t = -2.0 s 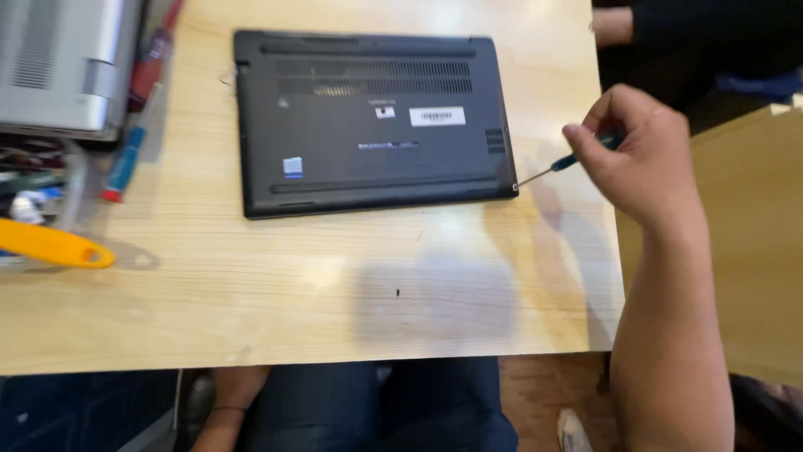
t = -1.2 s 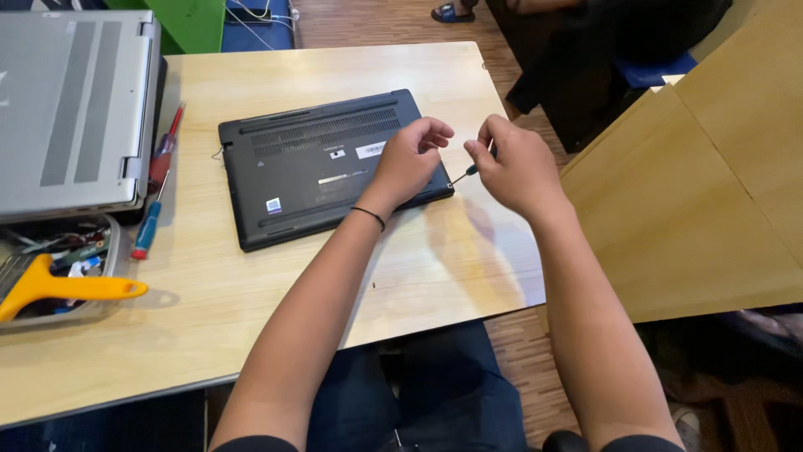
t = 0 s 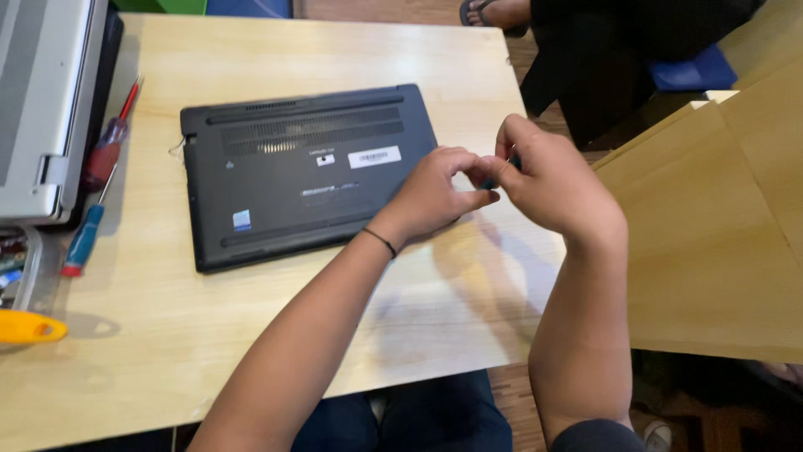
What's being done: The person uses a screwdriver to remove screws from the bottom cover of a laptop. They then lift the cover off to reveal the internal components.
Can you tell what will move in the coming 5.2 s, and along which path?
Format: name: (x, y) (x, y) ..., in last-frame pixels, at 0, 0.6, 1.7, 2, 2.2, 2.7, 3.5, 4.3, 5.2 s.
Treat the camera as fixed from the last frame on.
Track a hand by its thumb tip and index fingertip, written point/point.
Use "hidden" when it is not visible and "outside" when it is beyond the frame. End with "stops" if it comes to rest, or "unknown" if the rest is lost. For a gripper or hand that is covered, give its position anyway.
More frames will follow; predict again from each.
teal screwdriver with red cap: (492, 183) (493, 182) (507, 166) (495, 178) (499, 176) (502, 173) (498, 165) (508, 163) (496, 165)
left hand: (495, 195)/(495, 177) (496, 196)/(485, 184) (488, 187)/(497, 189) (487, 196)/(475, 188) (492, 197)/(478, 185) (491, 192)/(492, 187) (500, 194)/(472, 179) (490, 186)/(490, 177) (499, 193)/(472, 184)
right hand: (484, 167)/(500, 162) (489, 161)/(504, 155) (473, 165)/(506, 162) (495, 174)/(500, 161) (506, 182)/(502, 162) (509, 174)/(503, 163) (483, 157)/(497, 160) (482, 168)/(490, 160) (478, 174)/(495, 164)

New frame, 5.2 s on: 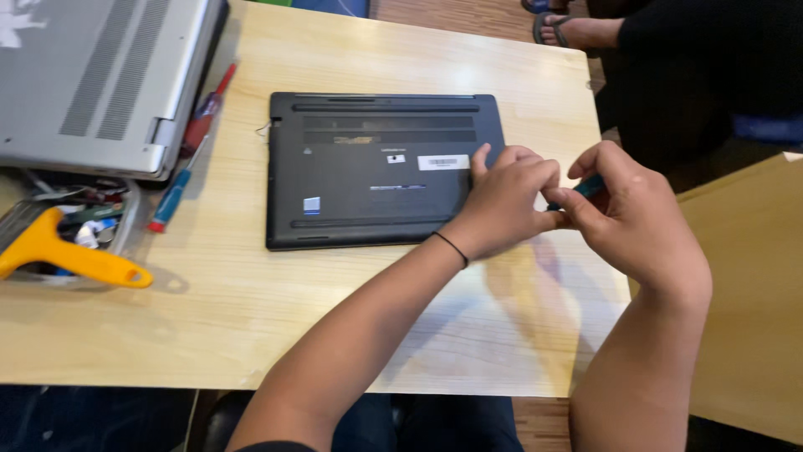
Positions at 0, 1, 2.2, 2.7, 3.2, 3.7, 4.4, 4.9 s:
teal screwdriver with red cap: (580, 191) (573, 205) (330, 271) (311, 278) (302, 284) hidden hidden hidden
left hand: (576, 220)/(549, 206) (283, 110)/(292, 84) (308, 117)/(327, 105) (307, 125)/(331, 113) (306, 122)/(331, 113) (321, 147)/(343, 129) (337, 272)/(325, 231) (321, 289)/(324, 260)
right hand: (560, 196)/(579, 189) (580, 180)/(586, 188) (345, 269)/(345, 274) (325, 270)/(325, 278) (314, 270)/(317, 283) (284, 285)/(280, 292) (295, 315)/(276, 298) (264, 310)/(254, 282)

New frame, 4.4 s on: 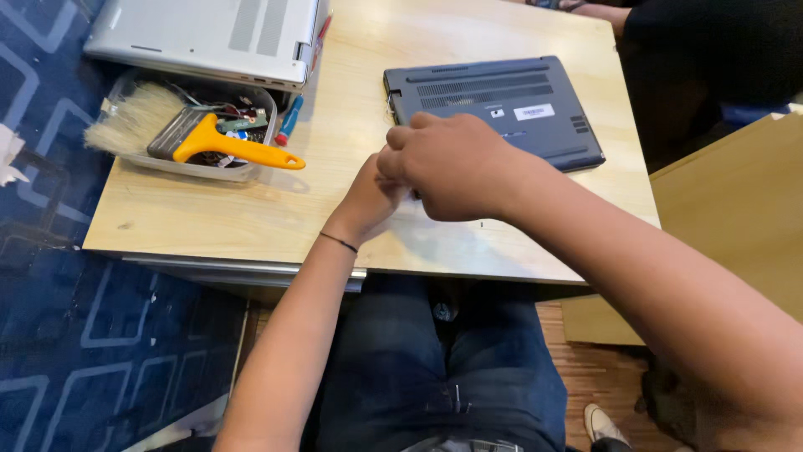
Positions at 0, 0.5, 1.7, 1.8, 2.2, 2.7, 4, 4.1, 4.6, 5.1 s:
left hand: (417, 191)/(407, 157) (414, 196)/(415, 173) (427, 192)/(415, 182) (430, 193)/(414, 177) (430, 182)/(430, 174) (419, 180)/(408, 178) (417, 192)/(413, 180) (418, 192)/(417, 178) (406, 189)/(415, 164) (408, 187)/(410, 166)
right hand: (419, 192)/(402, 181) (391, 191)/(379, 172) (427, 182)/(411, 164) (425, 189)/(409, 167) (428, 180)/(410, 161) (421, 168)/(405, 157) (416, 174)/(407, 163) (411, 180)/(404, 165) (411, 179)/(403, 156) (413, 186)/(402, 161)

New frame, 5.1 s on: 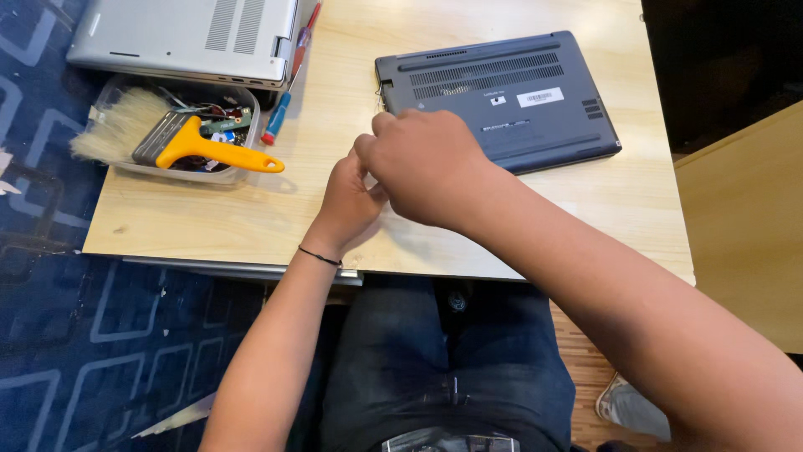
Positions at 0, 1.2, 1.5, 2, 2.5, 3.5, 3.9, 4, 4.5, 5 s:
teal screwdriver with red cap: hidden (613, 62) (618, 73) (612, 74) (616, 83) (590, 106) stops
teal screwdriver with red cap: (279, 114) (279, 114) (279, 114) (279, 114) (294, 84) (497, 160) (597, 167) (600, 187) (582, 201) (571, 200)
left hand: (398, 183)/(399, 161) (401, 184)/(408, 181) (400, 181)/(407, 179) (393, 182)/(408, 174) (315, 120)/(310, 92) (493, 147)/(458, 78) (538, 111)/(533, 25) (464, 66)/(466, 21) (371, 55)/(379, 32) (375, 56)/(386, 38)
right hand: (398, 184)/(385, 158) (636, 60)/(629, 62) (642, 68)/(635, 69) (633, 69)/(628, 71) (634, 81)/(633, 81) (610, 90)/(605, 83) (592, 174)/(587, 148) (598, 198)/(591, 175) (587, 211)/(579, 192) (576, 211)/(570, 192)

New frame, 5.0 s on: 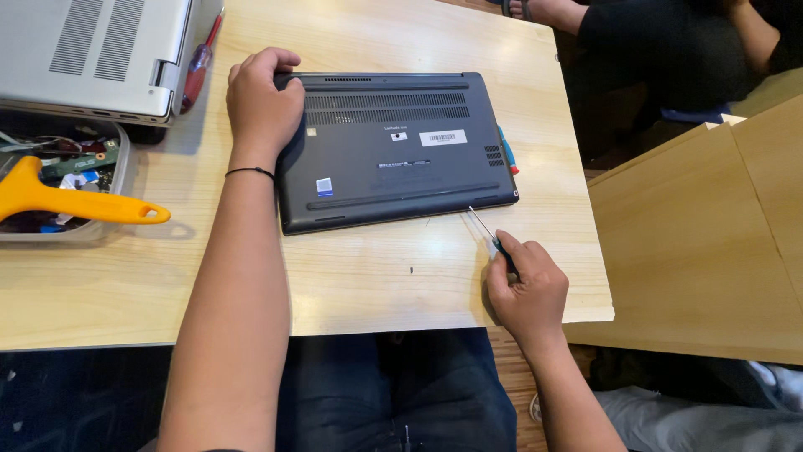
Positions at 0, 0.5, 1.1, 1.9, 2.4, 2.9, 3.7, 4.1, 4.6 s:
teal screwdriver with red cap: (499, 246) (491, 247) (484, 249) (486, 242) (473, 244) (579, 204) (522, 152) stops
left hand: (287, 85)/(300, 66) (287, 85)/(301, 67) (290, 85)/(303, 68) (303, 90)/(309, 75) (448, 230)/(465, 186) (454, 223)/(469, 187) (509, 219)/(521, 209) (506, 219)/(523, 216) (504, 211)/(519, 214)
right hand: (505, 255)/(498, 236) (494, 255)/(488, 237) (489, 257)/(483, 238) (485, 246)/(476, 230) (477, 250)/(468, 226) (572, 217)/(571, 189) (570, 193)/(551, 189) (515, 260)/(506, 249) (490, 276)/(480, 246)

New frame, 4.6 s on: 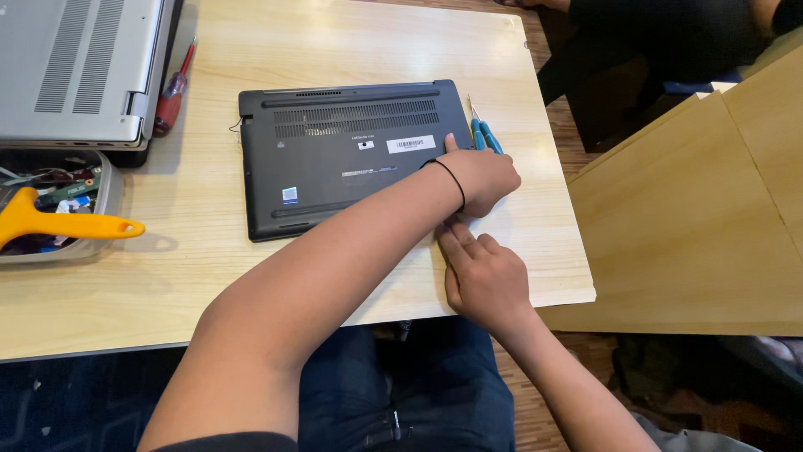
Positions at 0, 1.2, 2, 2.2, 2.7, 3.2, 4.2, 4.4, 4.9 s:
black laptop bottom cover: (359, 157) (359, 157) (359, 157) (359, 157) (359, 157) (358, 146) (343, 165) (336, 150) (330, 148)
black laptop body: (359, 162) (359, 162) (359, 162) (359, 162) (359, 162) (359, 162) (348, 177) stops
left hand: (473, 198)/(488, 199) (448, 213)/(459, 179) (381, 185)/(395, 167) (399, 100)/(396, 93) (431, 80)/(422, 92) (434, 57)/(413, 67) (346, 105)/(323, 94) (349, 81)/(327, 64) (324, 55)/(295, 73)
right hand: (452, 260)/(440, 232) (445, 258)/(438, 222) (444, 256)/(434, 211) stops

